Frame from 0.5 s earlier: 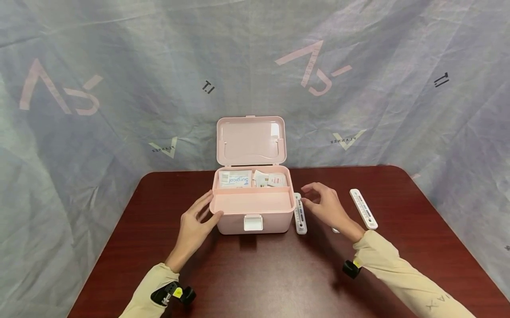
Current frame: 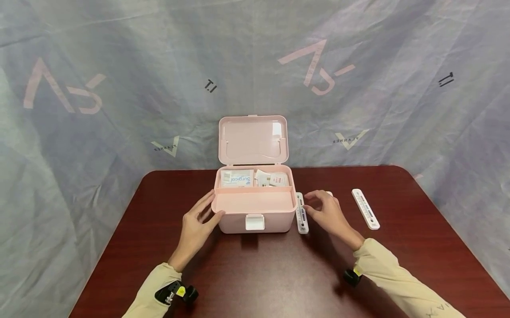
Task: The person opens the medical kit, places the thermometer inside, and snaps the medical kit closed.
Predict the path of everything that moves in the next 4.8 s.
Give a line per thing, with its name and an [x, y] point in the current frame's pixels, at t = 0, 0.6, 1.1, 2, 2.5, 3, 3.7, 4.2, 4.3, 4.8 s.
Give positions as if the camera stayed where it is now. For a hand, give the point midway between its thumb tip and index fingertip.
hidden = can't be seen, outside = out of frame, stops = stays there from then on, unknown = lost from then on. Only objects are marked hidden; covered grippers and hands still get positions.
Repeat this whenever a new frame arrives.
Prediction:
white thermometer case: [301, 214] [301, 214] [301, 212] [301, 215] [305, 212] [309, 209] [312, 205] [313, 204] [313, 203] [318, 201]
right hand: [306, 203] [306, 213] [302, 219] [302, 222] [310, 221] [315, 218] [319, 215] [323, 213] [324, 212] [330, 210]

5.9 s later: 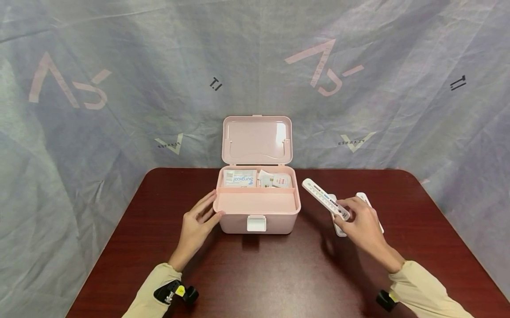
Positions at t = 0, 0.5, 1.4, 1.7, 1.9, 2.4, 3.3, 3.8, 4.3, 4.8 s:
white thermometer case: [326, 200] [324, 197] [316, 197] [311, 198] [308, 197] [301, 195] [291, 194] [286, 194] [280, 194] [273, 195]
right hand: [338, 210] [337, 208] [330, 207] [326, 208] [324, 206] [317, 203] [306, 201] [300, 200] [296, 199] [289, 198]

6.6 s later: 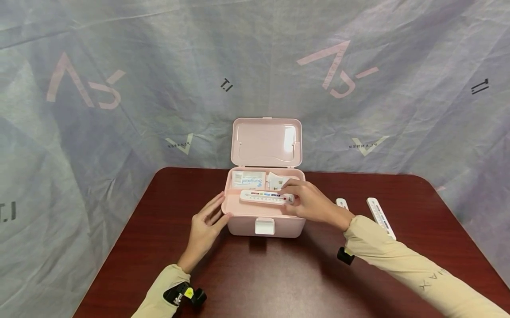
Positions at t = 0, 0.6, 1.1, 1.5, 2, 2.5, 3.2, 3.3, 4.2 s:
right hand: [282, 200] [280, 201] [279, 203] [279, 204] [280, 204] [283, 206] [284, 204] [285, 202] [295, 196]

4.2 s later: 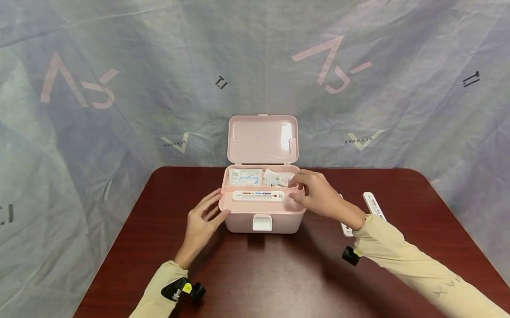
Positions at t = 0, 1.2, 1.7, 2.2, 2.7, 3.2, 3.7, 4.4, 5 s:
right hand: [292, 192] [309, 195] [314, 198] [320, 201] [325, 203] [329, 205] [333, 206] [338, 208] [344, 212]

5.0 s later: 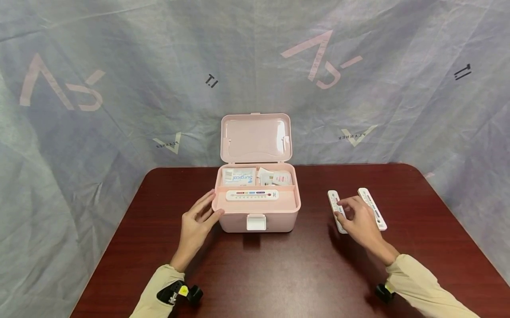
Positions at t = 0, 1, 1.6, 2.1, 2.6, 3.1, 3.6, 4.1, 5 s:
white thermometer case: [338, 212] [338, 211] [338, 212] [339, 210] [337, 208] [335, 207] [332, 207] stops
right hand: [339, 209] [341, 219] [342, 221] [346, 219] [344, 218] [343, 219] [341, 219] stops

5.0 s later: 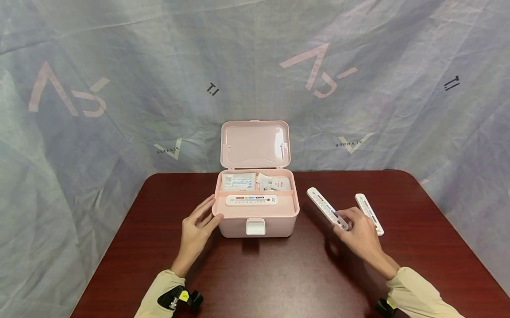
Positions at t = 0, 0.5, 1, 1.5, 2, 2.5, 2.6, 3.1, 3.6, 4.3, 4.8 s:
white thermometer case: [328, 209] [327, 207] [325, 206] [324, 205] [322, 201] [320, 201] [319, 201] [316, 201] [310, 201] [301, 202] [294, 200]
right hand: [336, 221] [336, 219] [335, 218] [334, 217] [334, 212] [331, 212] [331, 212] [328, 212] [324, 211] [315, 209] [308, 207]

